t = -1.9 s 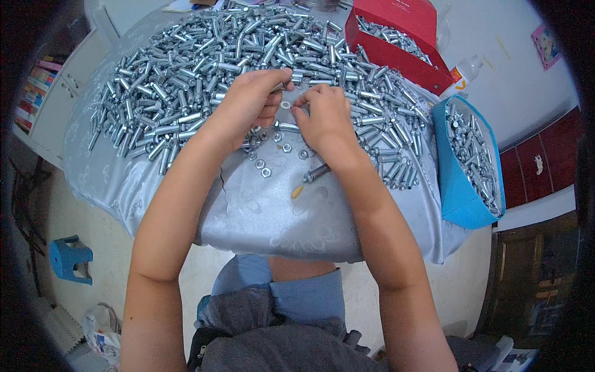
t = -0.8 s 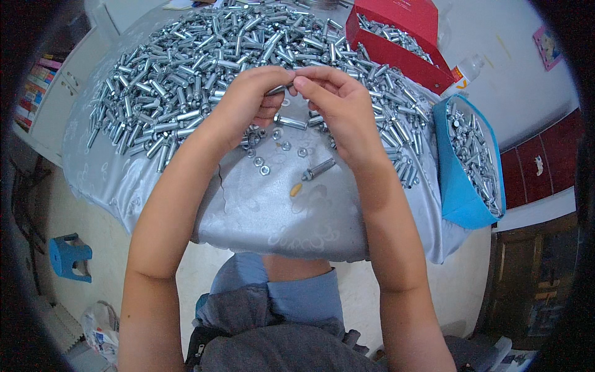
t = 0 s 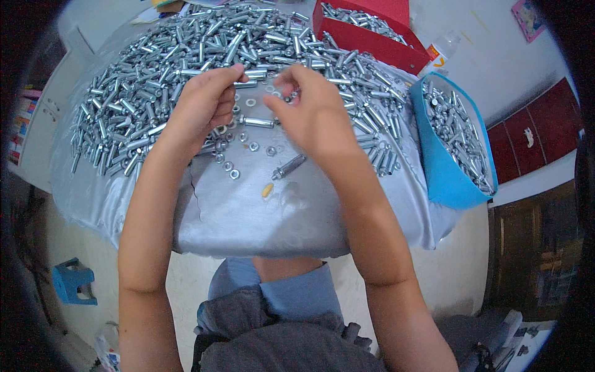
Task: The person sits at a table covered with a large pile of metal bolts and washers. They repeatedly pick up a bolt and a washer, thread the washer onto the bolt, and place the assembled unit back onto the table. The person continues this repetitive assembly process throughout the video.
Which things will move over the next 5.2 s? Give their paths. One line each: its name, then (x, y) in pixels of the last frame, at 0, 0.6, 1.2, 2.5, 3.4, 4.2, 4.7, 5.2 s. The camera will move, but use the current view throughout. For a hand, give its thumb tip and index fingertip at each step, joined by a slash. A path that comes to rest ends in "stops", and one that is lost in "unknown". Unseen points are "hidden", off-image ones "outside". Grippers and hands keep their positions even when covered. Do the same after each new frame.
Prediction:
silver expansion bolt: (238, 85) (239, 85) (241, 96) (238, 94) (238, 97) (243, 102) (244, 97) (245, 94)
silver hex nut: (271, 150) (267, 145) (255, 92) (250, 91) (250, 94) (249, 99) (254, 94) (255, 93)
left hand: (239, 66)/(242, 83) (244, 70)/(249, 89) (250, 80)/(252, 101) (241, 68)/(249, 91) (243, 72)/(247, 97) (248, 76)/(250, 102) (243, 68)/(247, 95) (242, 67)/(244, 92)
right hand: (271, 100)/(278, 95) (268, 145)/(278, 132) (259, 92)/(262, 88) (256, 100)/(259, 88) (265, 109)/(268, 93) (257, 108)/(263, 96) (258, 99)/(259, 100) (258, 103)/(265, 103)

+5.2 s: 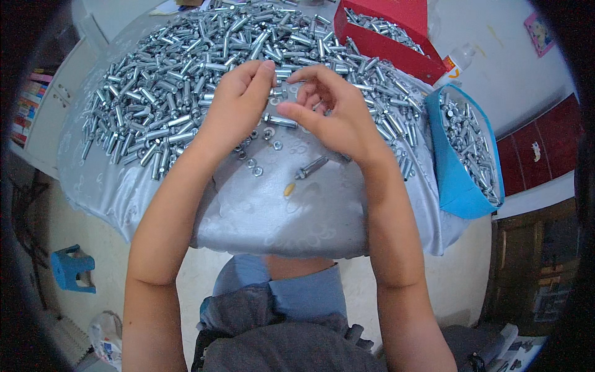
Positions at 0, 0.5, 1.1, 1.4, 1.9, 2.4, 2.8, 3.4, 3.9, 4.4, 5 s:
silver expansion bolt: (272, 93) (276, 95) (274, 98) (275, 101) (276, 106) (277, 99) (264, 73) (267, 199) hidden hidden hidden
silver hex nut: (284, 93) (287, 93) (281, 97) (281, 99) (283, 105) (281, 96) hidden hidden hidden hidden hidden
left hand: (272, 66)/(271, 91) (274, 67)/(272, 93) (277, 73)/(277, 93) (279, 75)/(280, 94) (283, 76)/(284, 97) (277, 68)/(278, 92) (264, 49)/(271, 72) (277, 232)/(285, 218) (171, 35)/(227, 47) (161, 36)/(200, 51) (154, 60)/(184, 54)
right hand: (287, 103)/(292, 104) (283, 108)/(293, 97) (282, 100)/(287, 104) (285, 95)/(292, 110) (286, 99)/(298, 124) (281, 98)/(295, 123) (370, 48)/(348, 75) (405, 55)/(392, 64) (413, 57)/(398, 65) (421, 61)/(408, 68) (431, 74)/(419, 75)

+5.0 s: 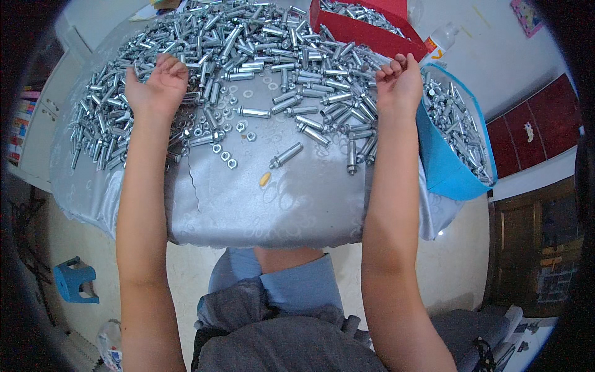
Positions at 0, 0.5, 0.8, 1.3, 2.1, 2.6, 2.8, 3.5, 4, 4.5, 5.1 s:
left hand: (132, 66)/(159, 57) (162, 42)/(172, 50) (214, 64)/(194, 55) (209, 80)/(194, 65) (225, 81)/(218, 79) (232, 85)/(224, 83) (232, 86)/(224, 84) (232, 87)/(224, 82) (235, 88)/(226, 82) (225, 76)/(218, 72) (178, 74)/(177, 62)
right hand: (409, 54)/(396, 56) (386, 59)/(384, 62) (389, 63)/(391, 65) (354, 82)/(369, 71) (346, 81)/(351, 75) (253, 109)/(285, 81) (244, 113)/(270, 81) (219, 139)/(237, 99) (226, 136)/(240, 103) (335, 109)/(332, 105) (335, 116)/(335, 109)

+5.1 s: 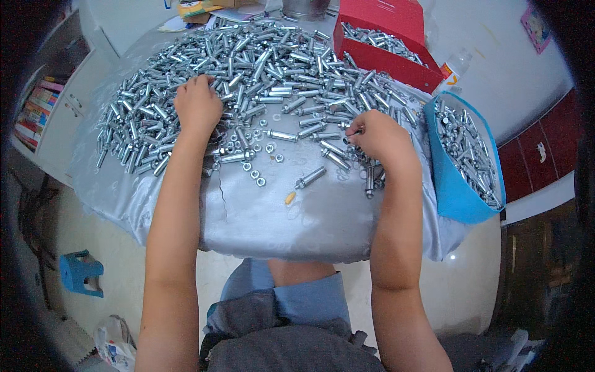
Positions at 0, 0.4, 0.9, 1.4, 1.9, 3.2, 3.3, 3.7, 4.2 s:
silver bolt sleeve: (356, 132) (357, 135) (344, 107) (338, 89) (323, 93) hidden hidden hidden hidden
silver expansion bolt: hidden hidden (227, 60) (280, 100) (288, 101) (276, 85) (276, 84) (286, 97) (281, 101)
silver hex nut: hidden hidden hidden hidden hidden (274, 149) (273, 149) (294, 96) (292, 99)
left hand: (209, 90)/(208, 79) (216, 84)/(221, 74) (226, 60)/(225, 58) (305, 93)/(302, 91) (305, 93)/(302, 102) (280, 72)/(286, 87) (280, 72)/(285, 87) (291, 83)/(284, 100) (289, 81)/(280, 102)
right hand: (356, 142)/(356, 135) (354, 144)/(356, 138) (335, 108)/(336, 114) (340, 94)/(337, 79) (319, 99)/(315, 90) (280, 150)/(278, 140) (280, 146)/(280, 135) (297, 97)/(297, 93) (297, 100)/(299, 93)

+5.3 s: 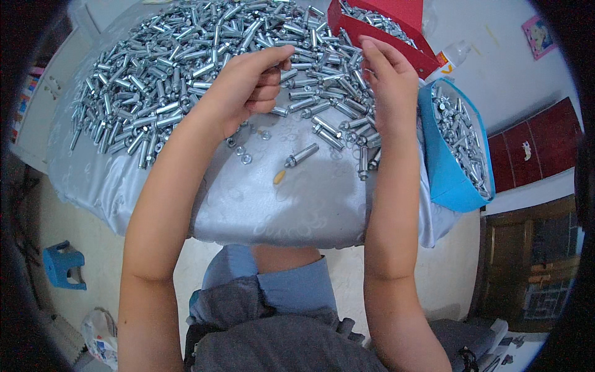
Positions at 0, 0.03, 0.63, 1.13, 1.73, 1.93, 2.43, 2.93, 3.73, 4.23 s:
silver expansion bolt: (279, 65) (279, 65) (224, 46) (239, 48) hidden hidden hidden hidden hidden hidden
left hand: (289, 50)/(281, 72) (289, 51)/(282, 72) (232, 30)/(236, 39) (243, 34)/(246, 46) (253, 32)/(258, 45) (250, 33)/(253, 45) (249, 29)/(253, 41) (249, 26)/(257, 38) (239, 33)/(248, 44) (242, 33)/(251, 43)
right hand: (361, 47)/(359, 41) (367, 47)/(364, 43) (308, 79)/(302, 70) (290, 66)/(295, 58) (268, 54)/(278, 48) (277, 53)/(289, 46) (272, 50)/(281, 9) (273, 57)/(275, 34) (277, 60)/(291, 41) (261, 51)/(280, 36)

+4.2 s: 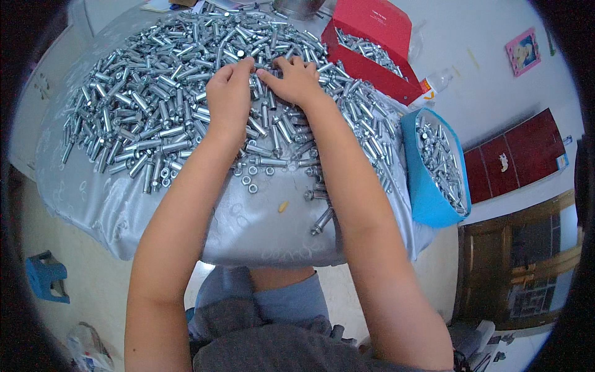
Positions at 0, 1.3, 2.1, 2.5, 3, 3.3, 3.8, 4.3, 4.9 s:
silver expansion bolt: hidden (305, 123) (307, 125) (346, 107) hidden hidden hidden hidden hidden
silver expansion bolt: hidden (264, 82) (268, 82) (256, 75) (259, 77) (257, 77) (261, 77) (266, 82) (277, 91)
left hand: (249, 61)/(255, 71) (270, 67)/(272, 84) (275, 65)/(270, 83) (264, 60)/(261, 78) (265, 62)/(263, 80) (263, 60)/(260, 79) (267, 59)/(264, 77) (273, 65)/(270, 82) (285, 77)/(277, 94)
right hand: (260, 76)/(277, 61) (307, 124)/(307, 113) (304, 129)/(303, 116) (353, 113)/(348, 103) (293, 147)/(297, 114) (307, 144)/(307, 111) (340, 139)/(337, 112) (308, 124)/(304, 118) (300, 131)/(308, 127)

